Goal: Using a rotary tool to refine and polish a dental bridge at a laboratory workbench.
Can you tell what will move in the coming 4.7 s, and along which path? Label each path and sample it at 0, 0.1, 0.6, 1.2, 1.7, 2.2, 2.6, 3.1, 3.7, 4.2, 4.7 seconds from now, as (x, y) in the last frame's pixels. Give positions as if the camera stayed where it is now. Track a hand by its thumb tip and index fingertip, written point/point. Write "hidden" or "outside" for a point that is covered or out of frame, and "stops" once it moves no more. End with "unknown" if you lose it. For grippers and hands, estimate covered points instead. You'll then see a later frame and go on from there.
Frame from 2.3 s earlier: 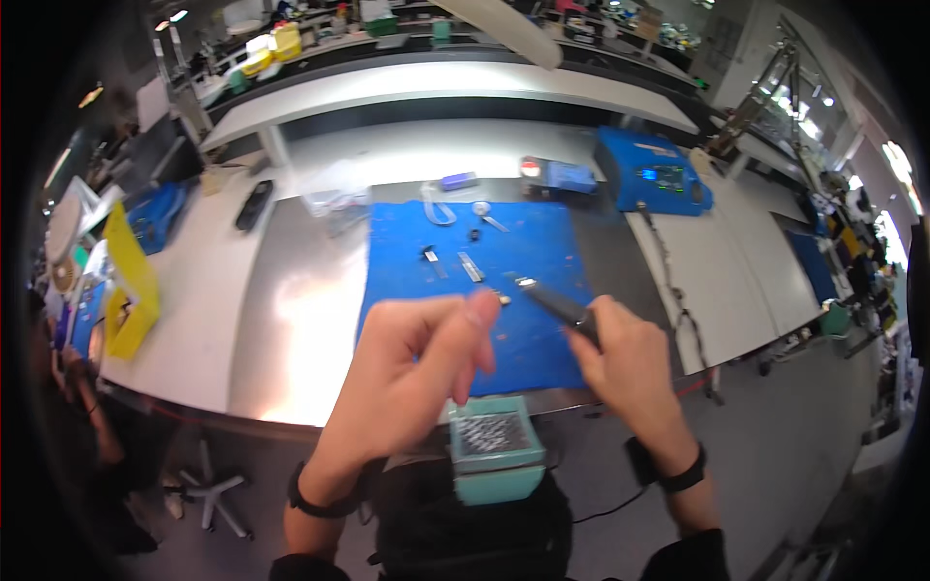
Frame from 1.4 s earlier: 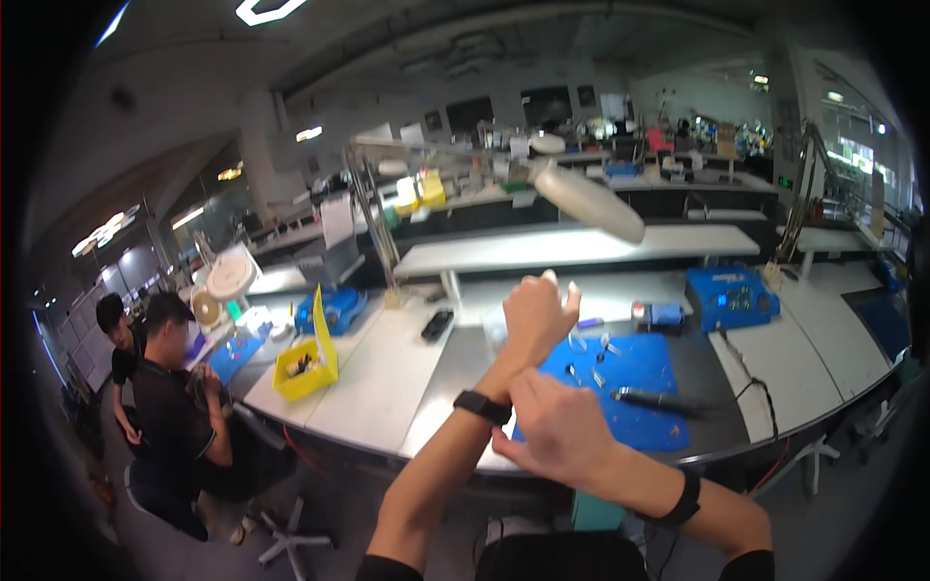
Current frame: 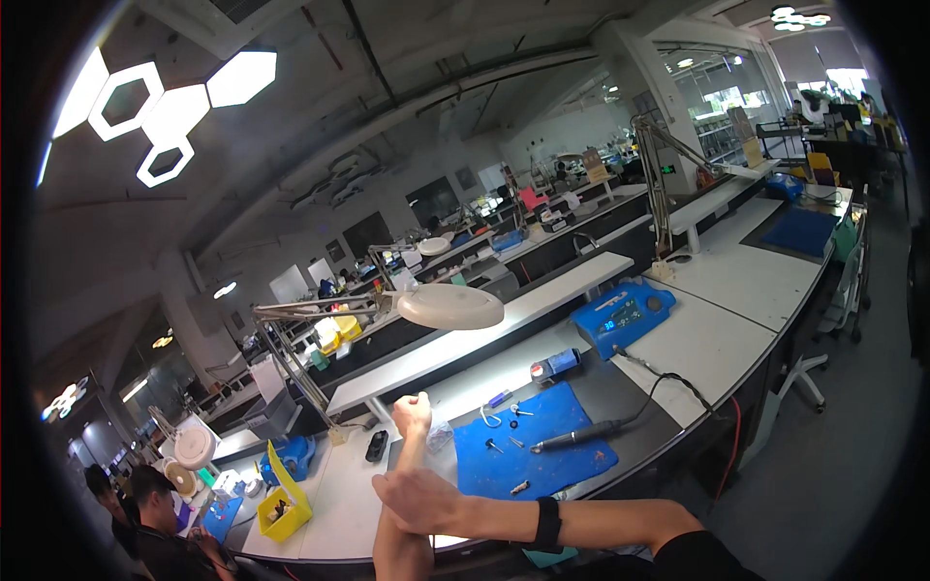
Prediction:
left hand: (418, 395)/(417, 404) (409, 395)/(417, 402) (340, 311)/(358, 309) (347, 321)/(359, 322) (438, 339)/(431, 326) (461, 393)/(459, 393) (451, 399)/(447, 395) (535, 476)/(520, 460) (626, 444)/(608, 451) (610, 419)/(604, 431) (633, 430)/(628, 434)
right hand: (394, 508)/(390, 494) (394, 510)/(391, 496) (381, 465)/(408, 451) (375, 490)/(388, 498) (376, 504)/(386, 510) (375, 493)/(402, 488) (372, 513)/(387, 513) (486, 325)/(495, 341) (525, 336)/(538, 340) (520, 389)/(517, 380) (533, 364)/(546, 366)

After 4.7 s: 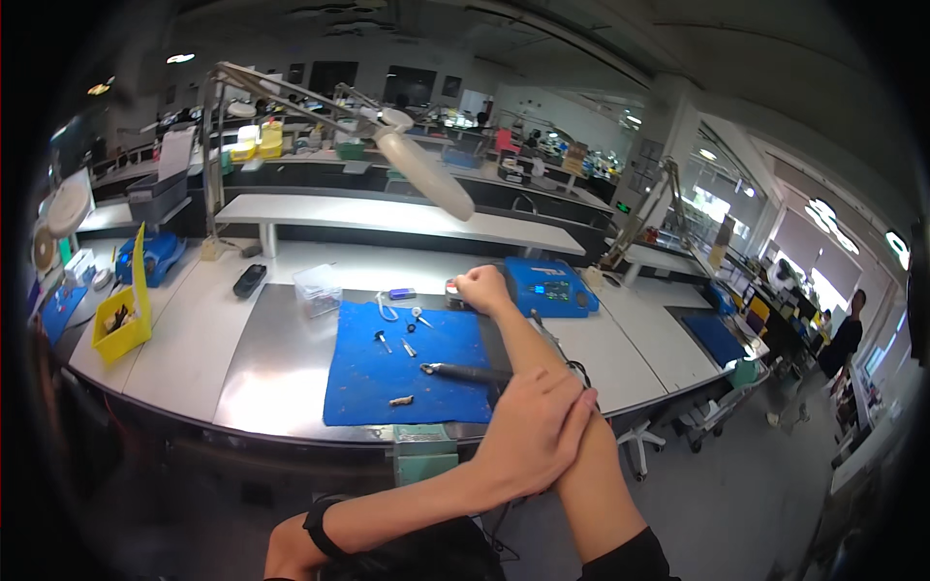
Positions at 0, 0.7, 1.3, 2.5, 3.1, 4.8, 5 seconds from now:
dark rotary handpiece: (465, 375) (465, 375) (465, 375) (485, 382) hidden (468, 364) (468, 364)
left hand: (589, 401)/(577, 402) (579, 397)/(561, 408) (443, 403)/(432, 400) (406, 405)/(397, 379) (422, 330)/(404, 392) outside outside
right hand: (453, 281)/(463, 290) (415, 280)/(428, 279) (423, 275)/(436, 290) (490, 398)/(506, 382) (423, 437)/(429, 433) outside outside

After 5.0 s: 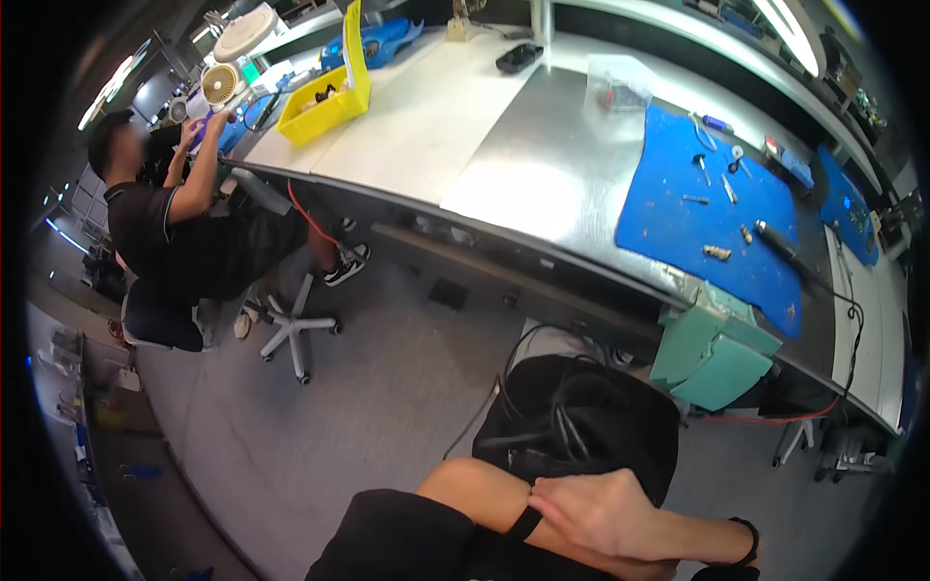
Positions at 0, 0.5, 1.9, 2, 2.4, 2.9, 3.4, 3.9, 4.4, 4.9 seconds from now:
left hand: (634, 580)/(631, 578) outside (674, 571)/(668, 565) (670, 573)/(664, 568) outside/(658, 576) outside outside outside (622, 570)/(608, 561) (635, 544)/(620, 536)
right hand: (533, 508)/(546, 496) (546, 461)/(546, 479) (544, 452)/(529, 480) (544, 449)/(533, 479) (528, 468)/(530, 493) (517, 502)/(518, 502) (526, 493)/(522, 481) (516, 524)/(504, 501) (519, 540)/(516, 472) (495, 496)/(499, 438)

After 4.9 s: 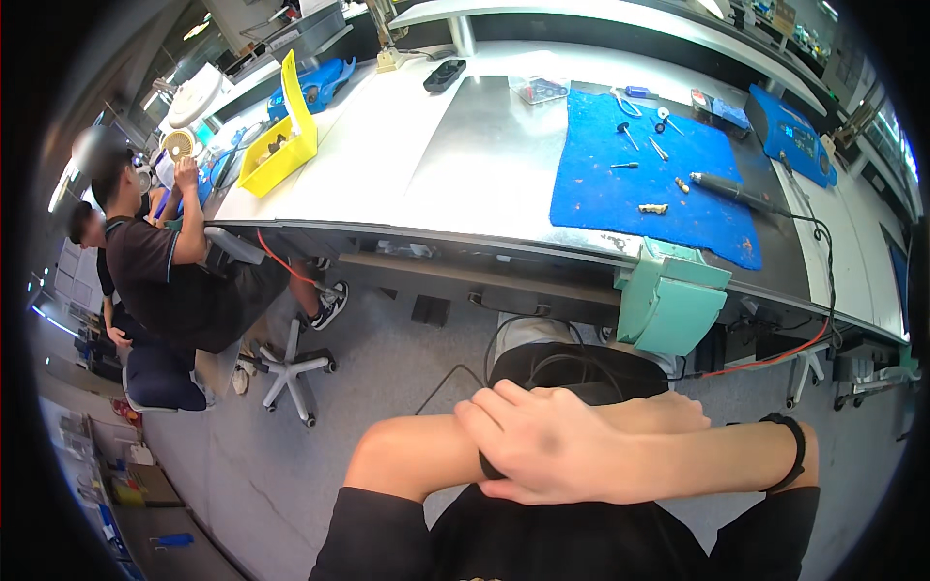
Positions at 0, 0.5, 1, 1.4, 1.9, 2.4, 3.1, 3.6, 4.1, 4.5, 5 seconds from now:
left hand: (649, 507)/(633, 502) (646, 496)/(630, 492) (679, 466)/(680, 444) (745, 479)/(766, 403) (764, 415)/(759, 361) (775, 308)/(770, 296) (771, 302)/(792, 268) (772, 248)/(781, 223) (768, 270)/(763, 254) (748, 232)/(751, 223) (791, 329)/(795, 320)
right hand: (489, 478)/(477, 419) (506, 480)/(488, 405) (507, 463)/(487, 388) (561, 66)/(581, 106) outside/(622, 22) (694, 52)/(683, 63) (674, 121)/(676, 118) (696, 123)/(698, 122) (689, 79)/(686, 94) (689, 54)/(684, 69) (694, 86)/(709, 88)

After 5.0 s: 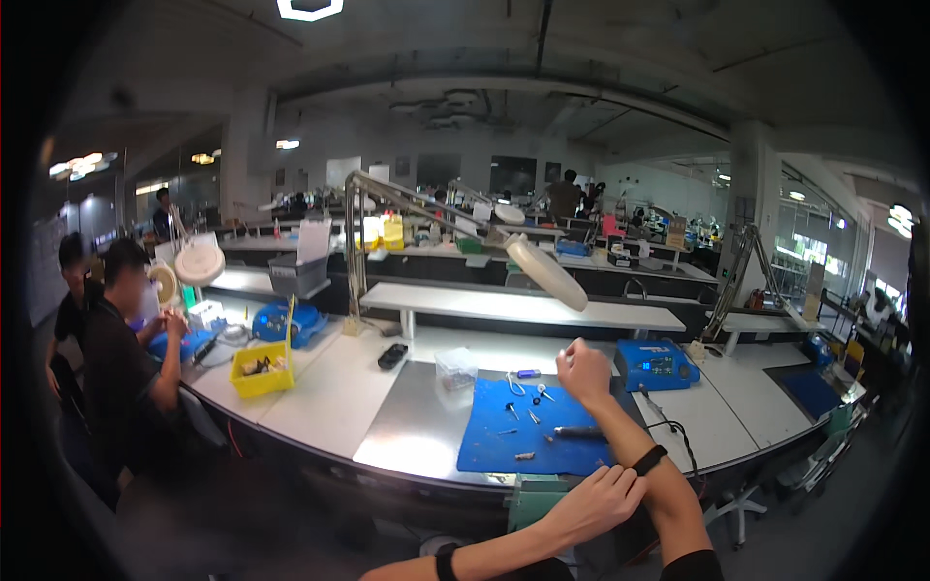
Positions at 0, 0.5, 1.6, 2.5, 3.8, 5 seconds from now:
dark rotary handpiece: (580, 433) (575, 421) (571, 415) (578, 437) (563, 466) (567, 441)
thin metal bur: (533, 420) (533, 420) (529, 422) (524, 445) (527, 459) hidden
left hand: (625, 493)/(624, 486) (510, 460)/(504, 454) (514, 439)/(520, 421) (514, 452)/(516, 449) (518, 463)/(515, 470) (530, 445)/(520, 452)
right hand: (557, 361)/(569, 359) (596, 444)/(597, 426) (560, 445)/(574, 442) (559, 466)/(578, 461) (554, 493)/(575, 485) (563, 479)/(578, 462)

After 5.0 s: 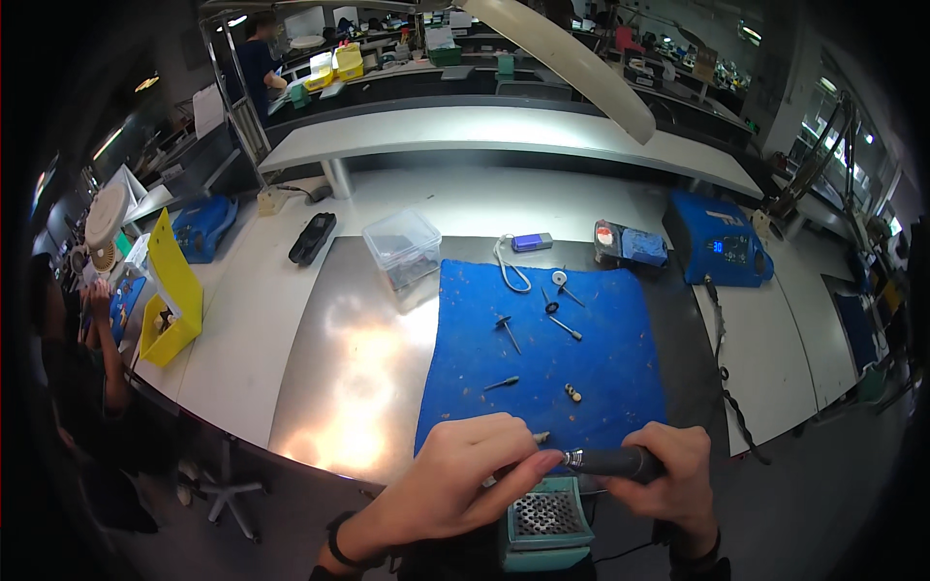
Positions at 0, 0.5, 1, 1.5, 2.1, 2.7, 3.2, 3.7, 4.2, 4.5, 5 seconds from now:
dark rotary handpiece: (616, 463) (630, 441) (573, 469) outside (655, 432) (623, 449) (656, 444) (653, 450) (626, 454) stops
long dental bridge: (539, 437) (539, 437) (539, 437) (539, 437) (534, 436) (546, 442) (519, 405) (525, 394) stops
short dental bridge: (573, 392) (573, 392) (573, 392) (573, 392) (573, 392) (573, 392) (573, 392) (567, 422) (559, 457) stops
thin metal bur: hidden (592, 399) (517, 443) outside (601, 362) (559, 402) (597, 402) (597, 392) (546, 417) stops
left hand: (543, 460)/(523, 472) (650, 468)/(628, 458) (636, 413)/(572, 504) (642, 572)/outside (535, 448)/(533, 425) (547, 458)/(550, 424) (525, 433)/(536, 406) (546, 442)/(562, 413) (554, 473)/(553, 435) (556, 485)/(558, 435) (558, 475)/(556, 434)
right hand: (594, 481)/(623, 456) (590, 485)/(612, 462) (572, 476)/(589, 465) (640, 573)/(657, 422) (637, 416)/(626, 377) (564, 439)/(577, 417) (631, 429)/(617, 414) (626, 421)/(615, 407) (564, 457)/(571, 426) (565, 464)/(574, 432) (559, 463)/(576, 429)

